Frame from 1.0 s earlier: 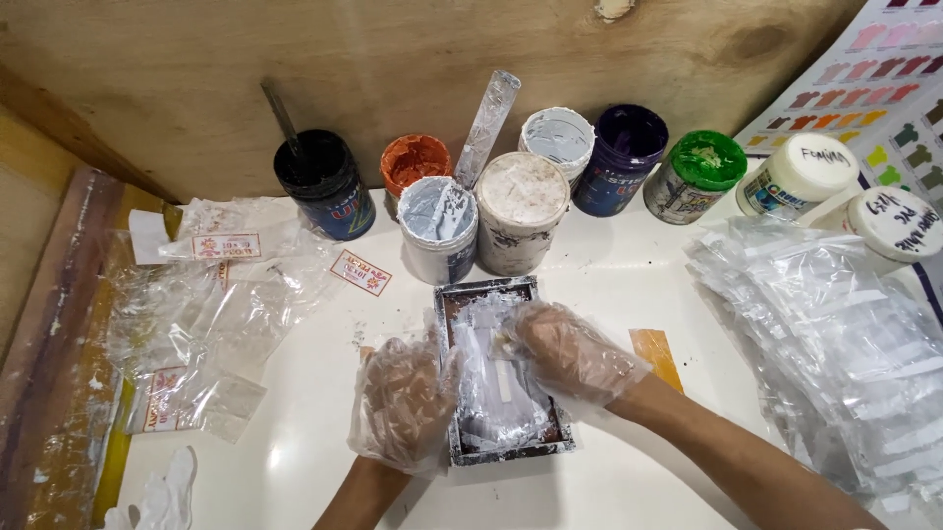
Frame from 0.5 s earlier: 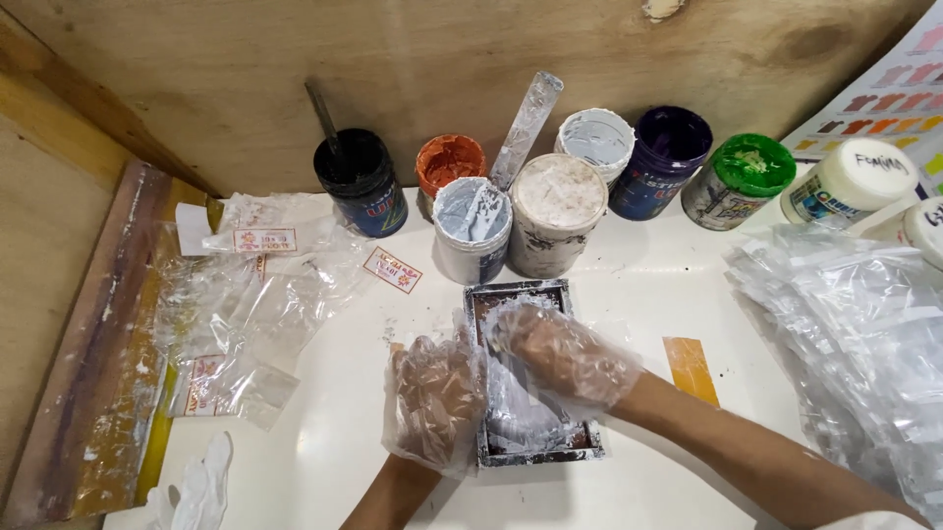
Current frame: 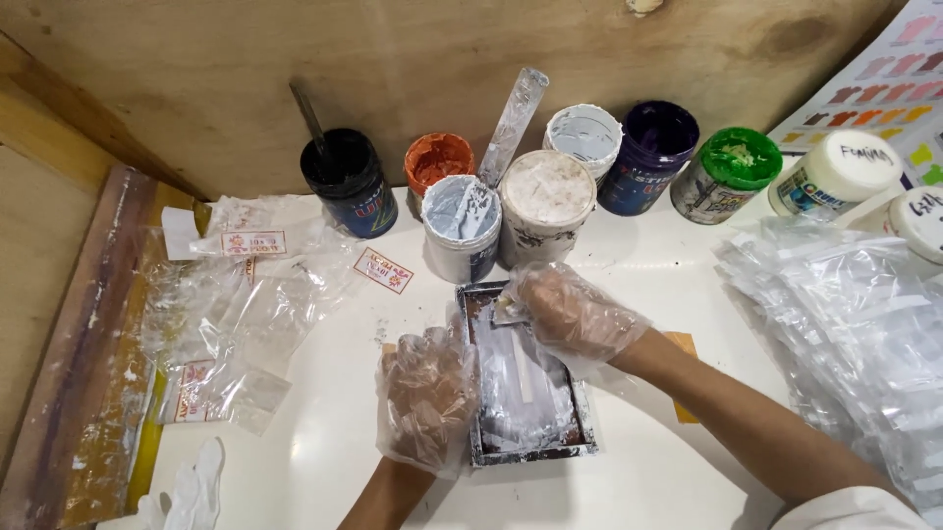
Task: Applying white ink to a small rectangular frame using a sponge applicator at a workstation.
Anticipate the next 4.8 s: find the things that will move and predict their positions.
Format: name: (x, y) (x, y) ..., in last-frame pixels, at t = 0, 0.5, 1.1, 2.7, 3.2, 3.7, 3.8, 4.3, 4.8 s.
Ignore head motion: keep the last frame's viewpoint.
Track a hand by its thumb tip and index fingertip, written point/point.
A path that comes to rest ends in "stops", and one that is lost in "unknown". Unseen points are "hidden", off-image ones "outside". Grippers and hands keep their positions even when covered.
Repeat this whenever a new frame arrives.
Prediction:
small yellow sponge applicator: (508, 308) (522, 356) (543, 425) (533, 369) (548, 423) (554, 307) (555, 306) (602, 310) (602, 310)
left hand: (388, 388)/(419, 358) (441, 371)/(445, 347) (390, 398)/(423, 353) (400, 356)/(436, 338) (396, 357)/(432, 337) (441, 346)/(422, 304) (397, 341)/(392, 312) (441, 356)/(400, 300) (446, 360)/(405, 299)
right hand: (534, 291)/(535, 298) (532, 340)/(529, 334) (565, 424)/(538, 428) (557, 360)/(541, 341) (596, 418)/(548, 411) (559, 315)/(564, 295) (554, 302)/(551, 294) (588, 322)/(561, 330) (588, 360)/(599, 372)

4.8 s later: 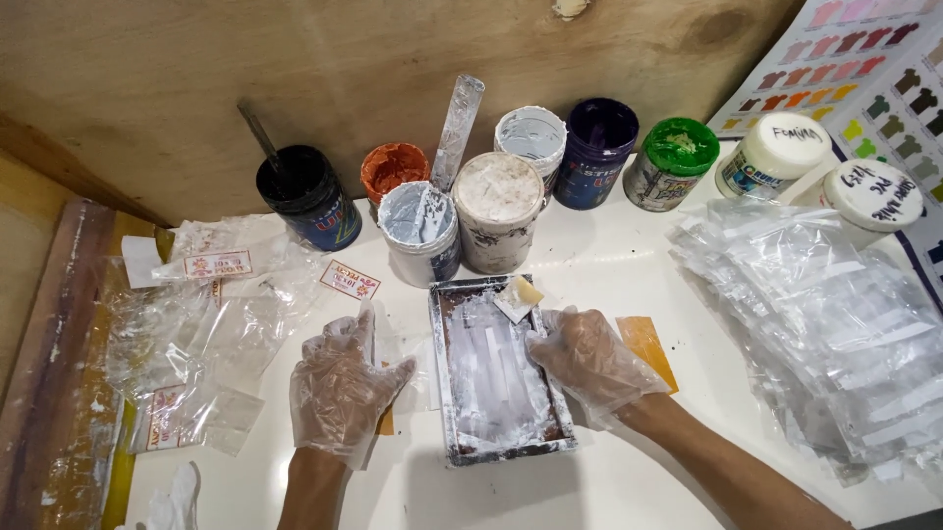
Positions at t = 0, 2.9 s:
small rectangular screen-printing frame: (500, 370) (525, 360)
left hand: (410, 361)/(365, 305) (378, 371)/(347, 317)
right hand: (549, 348)/(558, 358) (572, 323)/(574, 330)

